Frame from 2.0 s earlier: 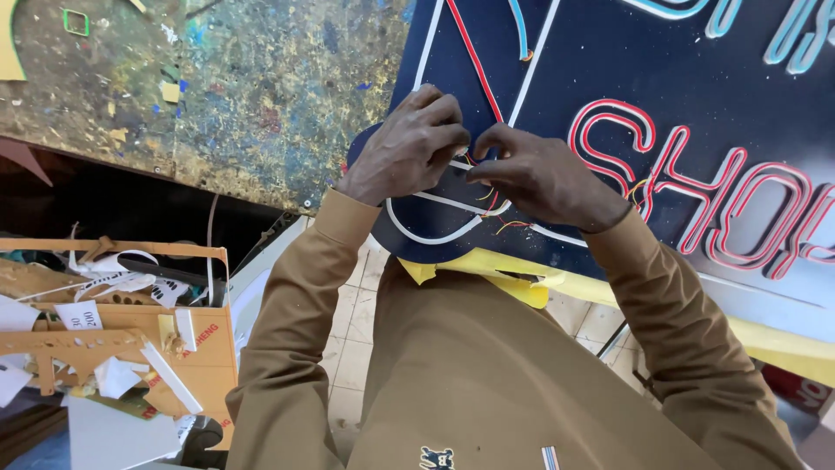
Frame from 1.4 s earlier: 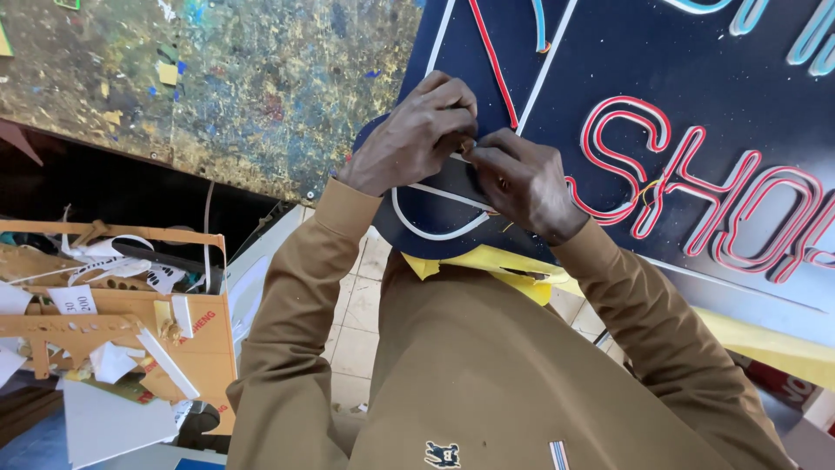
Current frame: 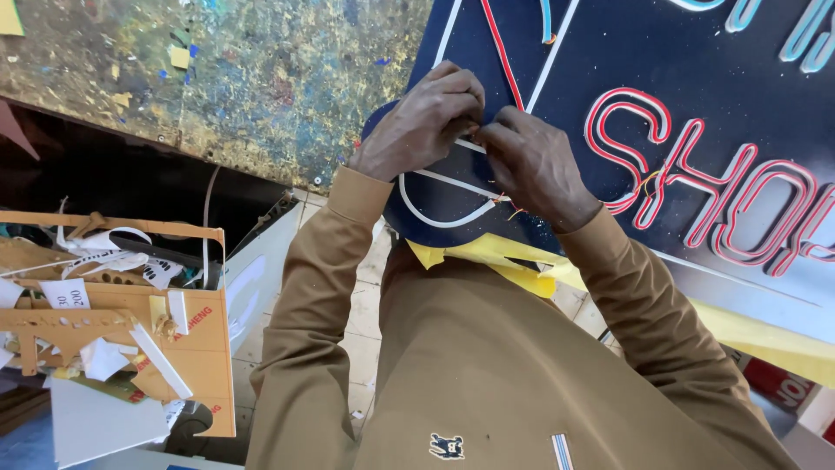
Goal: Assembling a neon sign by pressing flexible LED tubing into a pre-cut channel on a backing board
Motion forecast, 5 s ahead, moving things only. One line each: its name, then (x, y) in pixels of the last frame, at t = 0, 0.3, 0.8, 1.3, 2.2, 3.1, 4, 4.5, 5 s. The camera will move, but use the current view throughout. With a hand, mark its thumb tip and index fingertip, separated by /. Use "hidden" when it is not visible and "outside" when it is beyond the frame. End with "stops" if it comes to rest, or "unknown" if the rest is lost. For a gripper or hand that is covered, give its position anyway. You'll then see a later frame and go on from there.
red and yellow lead wires of blue tube: (472, 133) (478, 133) (484, 139) (478, 134) (491, 133) (481, 136) (478, 133) (475, 134) (481, 130)
right hand: (485, 147)/(483, 139) (487, 135)/(486, 130) (503, 146)/(494, 144) (494, 144)/(484, 149) (528, 137)/(512, 135) (504, 141)/(485, 143) (500, 141)/(481, 143) (493, 142)/(479, 143) (492, 140)/(486, 112)

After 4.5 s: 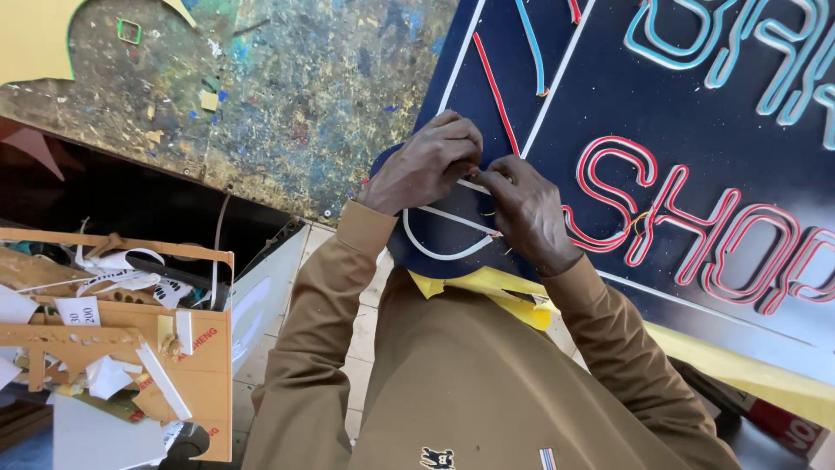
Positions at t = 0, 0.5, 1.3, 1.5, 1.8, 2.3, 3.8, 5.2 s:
dark blue barber shop neon sign board: (681, 144) (681, 144) (681, 144) (681, 144) (681, 144) (681, 144) (693, 154) (698, 160)
left hand: (482, 160)/(473, 165) (481, 163)/(475, 166) (479, 162)/(475, 164) (480, 163)/(475, 164) (477, 162)/(473, 162) (477, 164)/(473, 163) (377, 167)/(376, 148) (336, 178)/(356, 181)
right hand: (489, 181)/(476, 182) (488, 179)/(483, 154) (498, 182)/(483, 184) (493, 176)/(487, 181) (496, 178)/(484, 183) (502, 172)/(481, 181) (502, 180)/(476, 188) (492, 187)/(480, 195)

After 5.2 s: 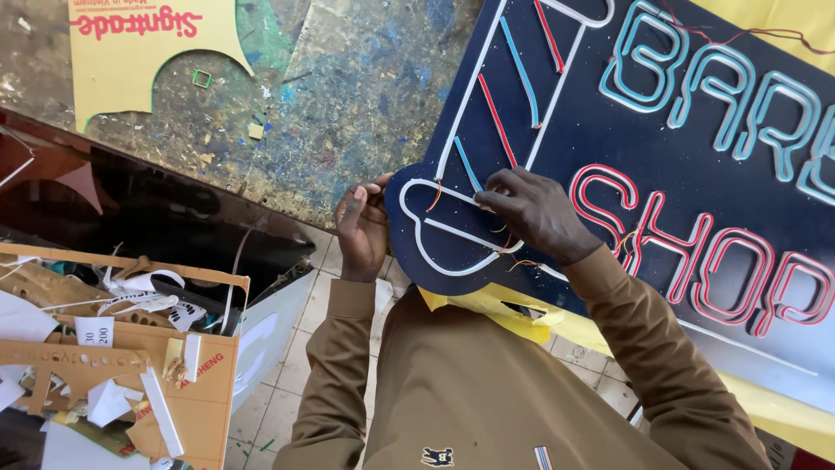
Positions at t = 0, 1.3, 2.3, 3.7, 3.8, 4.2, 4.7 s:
dark blue barber shop neon sign board: (660, 172) (658, 171) (661, 170) (625, 165) (621, 164) (610, 171) (609, 174)
red and yellow lead wires of white tube: (436, 197) (436, 197) (436, 197) (432, 177) (432, 178) hidden hidden
right hand: (490, 197)/(480, 203) (490, 197)/(482, 199) (484, 200)/(480, 193) (437, 173)/(439, 179) (439, 173)/(436, 179) (445, 180)/(439, 181) (444, 180)/(431, 180)

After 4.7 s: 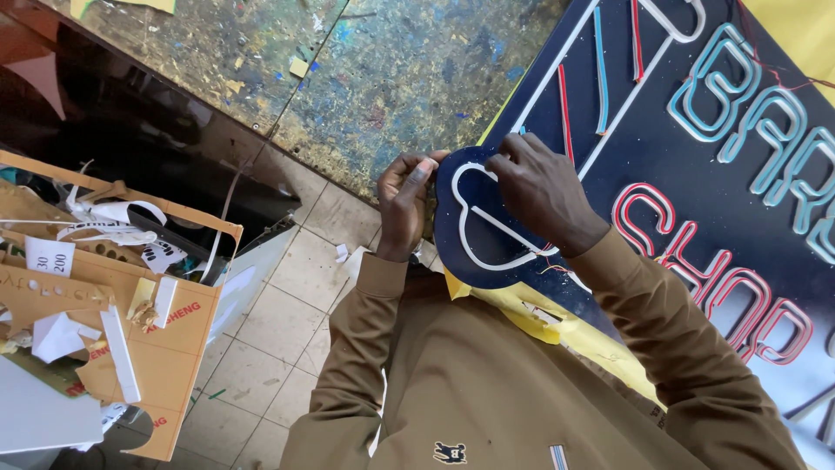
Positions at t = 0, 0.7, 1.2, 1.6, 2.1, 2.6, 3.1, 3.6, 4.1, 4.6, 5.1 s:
right hand: (505, 170)/(491, 166) (510, 168)/(500, 154) (506, 167)/(490, 166) (504, 172)/(497, 169) (504, 168)/(501, 165) (506, 160)/(497, 164) (508, 152)/(498, 155) (505, 150)/(499, 155) (505, 152)/(502, 157) (510, 147)/(503, 158) (517, 147)/(504, 157)

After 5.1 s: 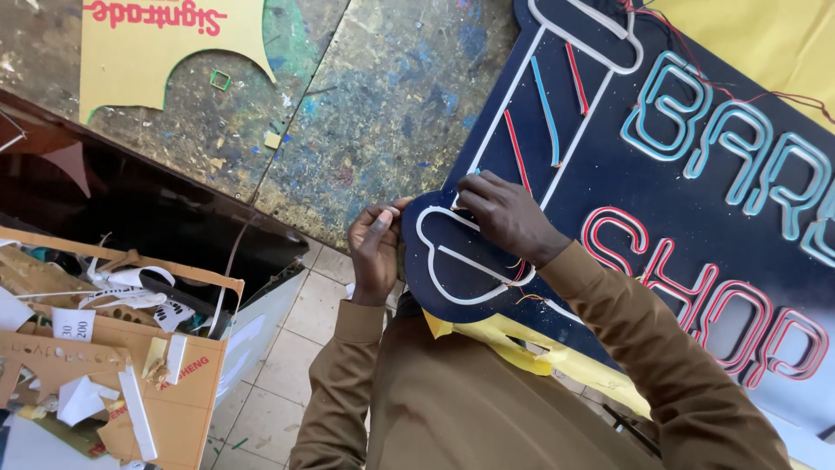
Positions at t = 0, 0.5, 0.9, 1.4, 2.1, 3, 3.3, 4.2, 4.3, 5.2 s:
left hand: (388, 215)/(396, 216) (386, 214)/(397, 216) (382, 210)/(398, 212) (394, 214)/(402, 214) (486, 246)/(485, 236) (536, 253)/(526, 239) (520, 245)/(522, 240) (506, 279)/(501, 268) (512, 279)/(504, 262) (482, 250)/(476, 247)
right hand: (467, 196)/(458, 205) (471, 193)/(452, 199) (471, 197)/(449, 199) (532, 246)/(521, 232) (536, 274)/(535, 257) (557, 299)/(554, 272) (598, 320)/(590, 301) (531, 262)/(524, 253) (520, 263)/(511, 255) (520, 261)/(517, 261)

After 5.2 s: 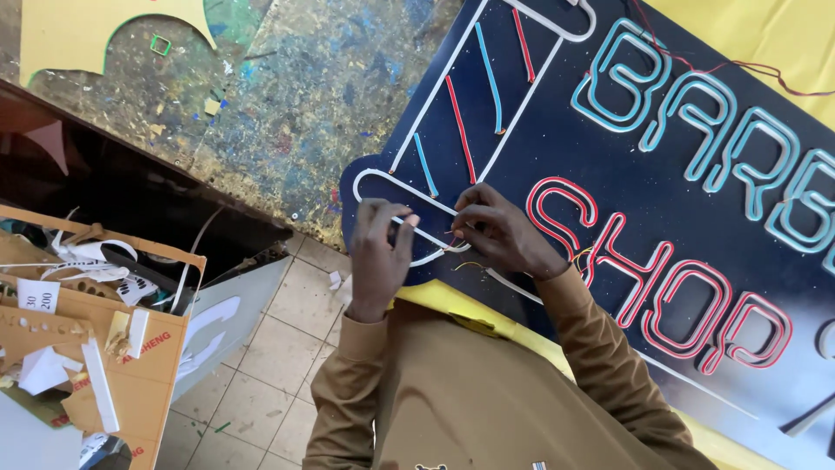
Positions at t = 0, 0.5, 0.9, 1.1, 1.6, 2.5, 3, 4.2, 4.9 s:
red and yellow lead wires of red tube: (453, 234) (470, 215) (466, 209) (460, 212) (463, 203) (469, 202) (465, 211) stops
left hand: (415, 218)/(410, 215) (459, 216)/(464, 212) (457, 208)/(466, 212) (457, 205)/(462, 211) (459, 203)/(469, 205) (458, 203)/(469, 207) (462, 208)/(467, 210) (462, 203)/(470, 203) (462, 202)/(468, 201)
right hand: (457, 230)/(452, 229) (482, 226)/(480, 226) (472, 213)/(467, 211) stops

